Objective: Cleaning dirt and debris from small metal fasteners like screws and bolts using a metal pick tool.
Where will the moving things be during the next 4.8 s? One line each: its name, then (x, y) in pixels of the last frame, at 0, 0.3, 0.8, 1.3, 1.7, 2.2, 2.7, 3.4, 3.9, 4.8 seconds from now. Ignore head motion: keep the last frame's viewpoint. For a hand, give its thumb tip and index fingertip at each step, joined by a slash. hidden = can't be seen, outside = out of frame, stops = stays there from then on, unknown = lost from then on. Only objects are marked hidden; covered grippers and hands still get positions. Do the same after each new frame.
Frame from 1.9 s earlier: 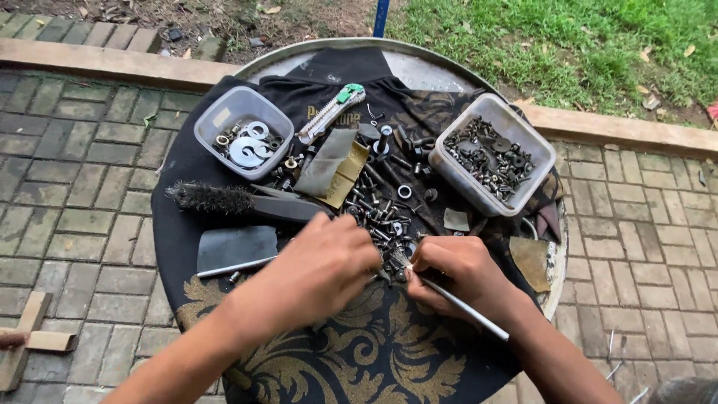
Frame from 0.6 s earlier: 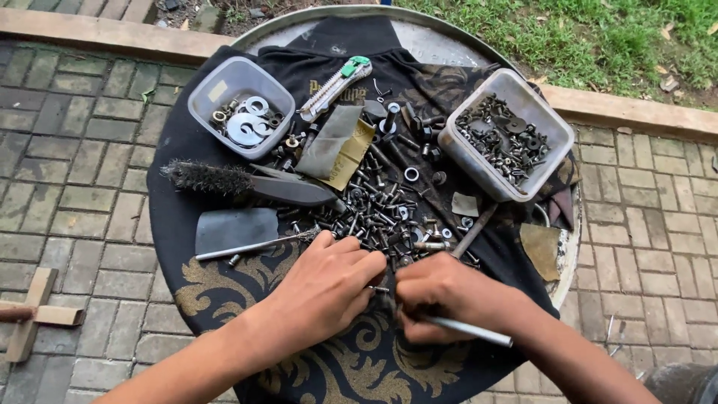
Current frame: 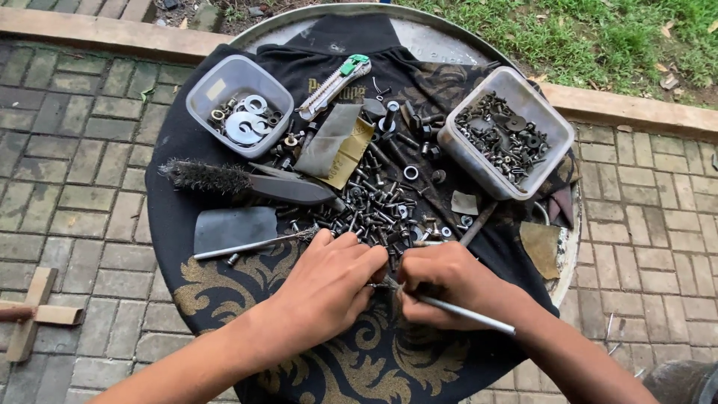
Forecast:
right hand: (399, 292)/(416, 291) (400, 304)/(422, 304) (396, 297)/(420, 297) (402, 310)/(421, 308) (404, 302)/(425, 302) (399, 302)/(419, 302) (402, 299)/(419, 301) (399, 302)/(417, 302) (399, 314)/(414, 312) (400, 301)/(418, 299)

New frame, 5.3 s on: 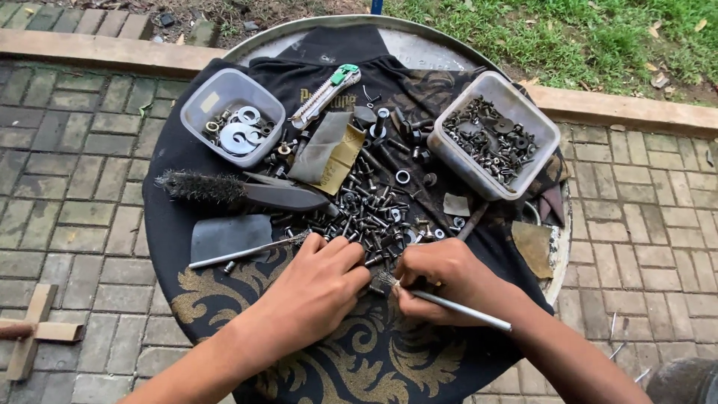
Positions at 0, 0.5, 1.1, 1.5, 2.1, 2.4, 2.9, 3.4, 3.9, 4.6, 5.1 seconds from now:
thin silver-handled wire pick brush: (449, 304) (439, 329) (446, 304) (446, 293) (446, 298) (444, 300) (448, 297) (447, 305) (454, 306) (450, 310) (446, 308)
left hand: (354, 284)/(350, 289) (367, 288)/(354, 289) (367, 293)/(354, 291) (367, 289)/(354, 291) (365, 290)/(356, 290) (366, 290)/(355, 290) (366, 295)/(358, 288) stops
right hand: (394, 289)/(410, 289) (390, 306)/(416, 306) (395, 307)/(410, 306) (391, 295)/(414, 297) (399, 305)/(410, 307) (400, 304)/(413, 305) (396, 295)/(415, 293) (399, 302)/(420, 303) (402, 303)/(423, 302) (400, 303)/(410, 304) (391, 304)/(404, 301)

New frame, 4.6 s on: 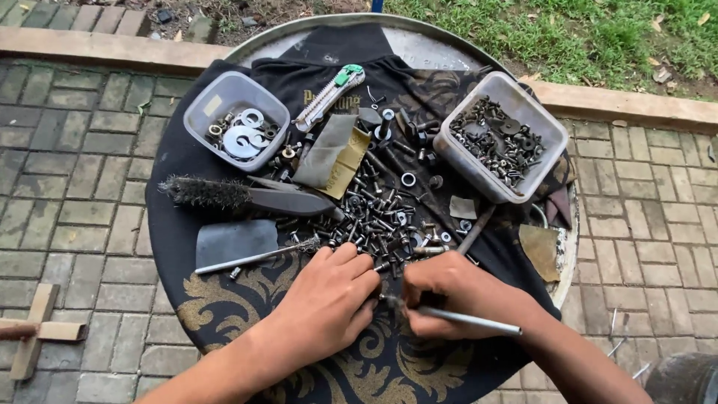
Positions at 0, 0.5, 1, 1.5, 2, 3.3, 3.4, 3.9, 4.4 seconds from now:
right hand: (407, 309)/(418, 311) (399, 311)/(412, 308) (404, 317)/(416, 318) (408, 311)/(422, 310) (404, 308)/(424, 307) (401, 304)/(426, 305) (399, 299)/(415, 300) (399, 317)/(423, 314) (404, 288)/(420, 289)

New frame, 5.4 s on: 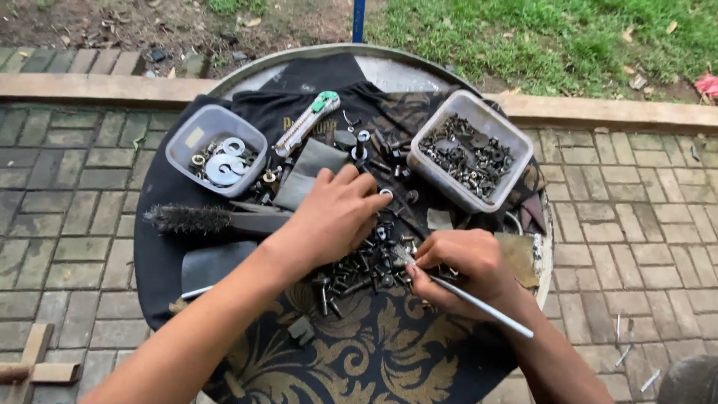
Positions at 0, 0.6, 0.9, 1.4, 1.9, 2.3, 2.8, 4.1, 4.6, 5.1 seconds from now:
thin silver-handled wire pick brush: (467, 296) (464, 295) (462, 292) (432, 304) (420, 311) (419, 310) (421, 314) (422, 321) (411, 344) (420, 332)
folded grey and yellow sandpaper: (312, 168) (299, 172) (296, 174) stops
left hand: (369, 220)/(379, 207) (365, 222)/(355, 216) (363, 212)/(357, 210) (346, 303)/(335, 306) (344, 312)/(330, 304) (347, 314)/(339, 305) (349, 312)/(339, 307) (348, 317)/(346, 309) (343, 316)/(347, 284) (344, 316)/(347, 294)
right hand: (407, 269)/(421, 273) (406, 268)/(418, 271) (405, 268)/(417, 272) (375, 306)/(390, 299) (377, 308)/(378, 302) (374, 311)/(395, 306) (375, 314)/(400, 309) (380, 321)/(402, 319) (365, 329)/(394, 329) (371, 327)/(396, 324)

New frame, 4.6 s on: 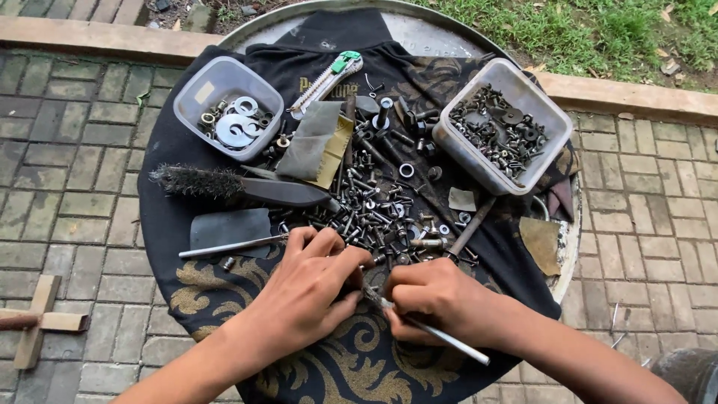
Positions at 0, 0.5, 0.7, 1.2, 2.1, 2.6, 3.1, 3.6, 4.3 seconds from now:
thin silver-handled wire pick brush: (431, 329) (443, 318) (439, 320) (447, 306) (446, 303) (449, 288) (453, 299) (440, 321) (441, 317)
left hand: (358, 294)/(365, 261) (359, 294)/(363, 271) (357, 295)/(365, 272) (359, 294)/(365, 277) (363, 322)/(367, 279) (357, 303)/(356, 294) (362, 294)/(357, 285) (363, 291)/(360, 282) (363, 291)/(352, 282)
right hand: (383, 310)/(414, 312) (389, 308)/(417, 307) (393, 314)/(423, 310) (393, 299)/(420, 302) (395, 297)/(411, 294) (389, 299)/(415, 290) (394, 294)/(424, 296) (392, 313)/(413, 321) (395, 311)/(422, 314)

